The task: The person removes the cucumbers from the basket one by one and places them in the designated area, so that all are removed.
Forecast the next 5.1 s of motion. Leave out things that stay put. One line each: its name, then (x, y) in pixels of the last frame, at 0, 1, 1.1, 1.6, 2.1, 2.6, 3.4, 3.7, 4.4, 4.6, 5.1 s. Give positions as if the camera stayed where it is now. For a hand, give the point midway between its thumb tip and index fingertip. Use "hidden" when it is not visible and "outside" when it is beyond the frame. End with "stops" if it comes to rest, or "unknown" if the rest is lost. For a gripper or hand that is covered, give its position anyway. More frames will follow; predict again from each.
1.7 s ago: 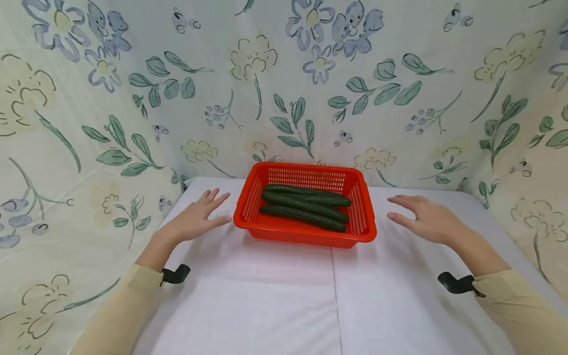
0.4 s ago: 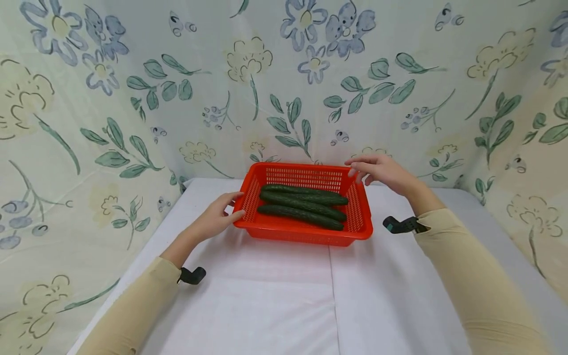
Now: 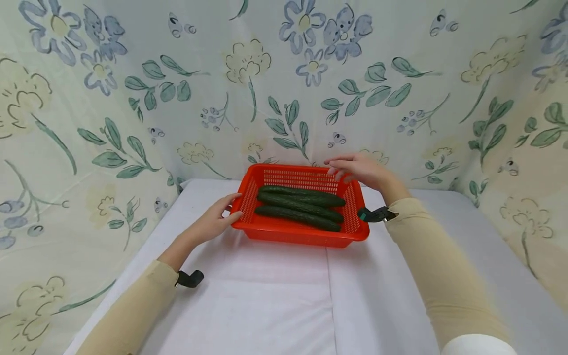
right hand: (332, 164) (312, 174) (311, 176) (307, 184) (305, 195) (304, 201) (302, 205) (302, 209) stops

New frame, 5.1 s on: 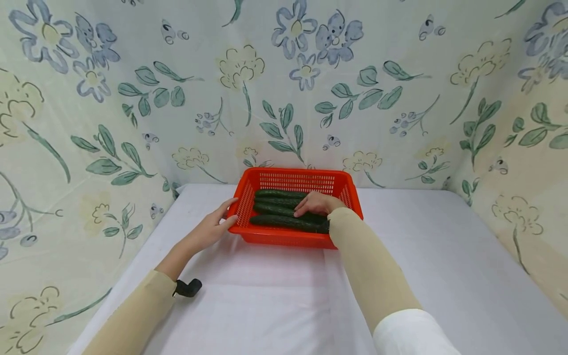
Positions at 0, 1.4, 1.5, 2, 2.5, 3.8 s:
long dark green cucumber: (297, 213) (298, 214) (298, 213) (298, 213) (298, 208) (313, 181)
right hand: (298, 214) (298, 214) (298, 214) (298, 213) (298, 207) (315, 179)

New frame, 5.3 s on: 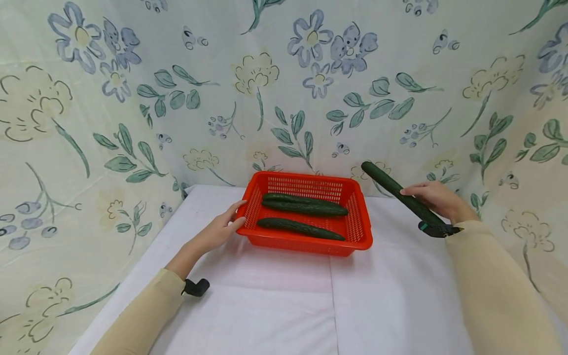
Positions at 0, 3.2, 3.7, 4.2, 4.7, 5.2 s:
long dark green cucumber: (405, 197) hidden (450, 235) stops

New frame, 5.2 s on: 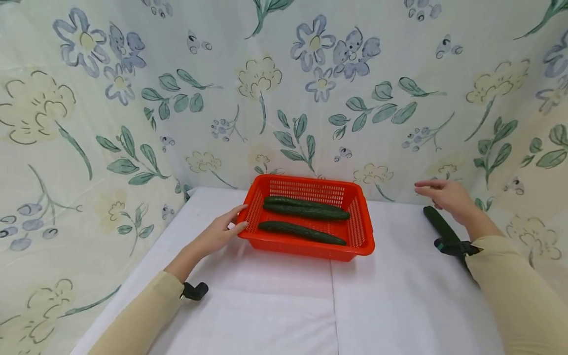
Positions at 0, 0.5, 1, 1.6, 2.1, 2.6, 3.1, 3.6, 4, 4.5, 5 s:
right hand: (420, 187) (405, 179) (388, 174) (358, 171) (334, 180) (318, 192) (307, 202) (300, 216) (301, 223) (302, 228) (302, 228)

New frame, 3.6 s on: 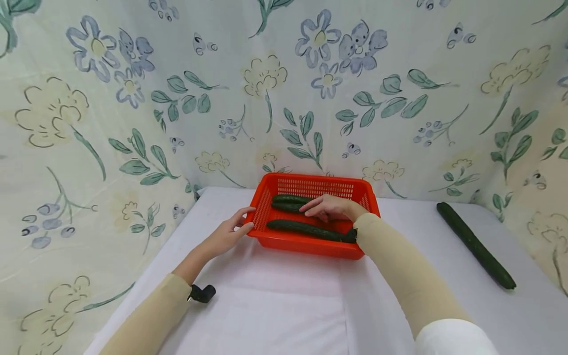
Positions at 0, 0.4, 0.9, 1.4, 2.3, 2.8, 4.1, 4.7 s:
right hand: (308, 214) (309, 221) (309, 226) stops

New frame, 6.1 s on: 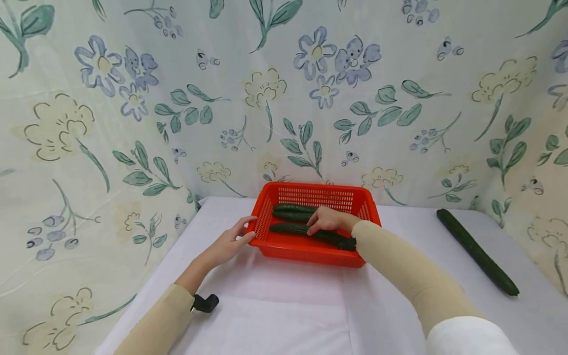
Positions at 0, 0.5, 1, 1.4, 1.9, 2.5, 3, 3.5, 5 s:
slightly curved dark green cucumber: (315, 233) (316, 232) (316, 233) (316, 234) (316, 233) (314, 223) (316, 214) (322, 198) (393, 183)
right hand: (311, 232) (316, 232) (315, 232) (316, 233) (316, 232) (312, 222) (314, 212) (322, 194) (393, 179)

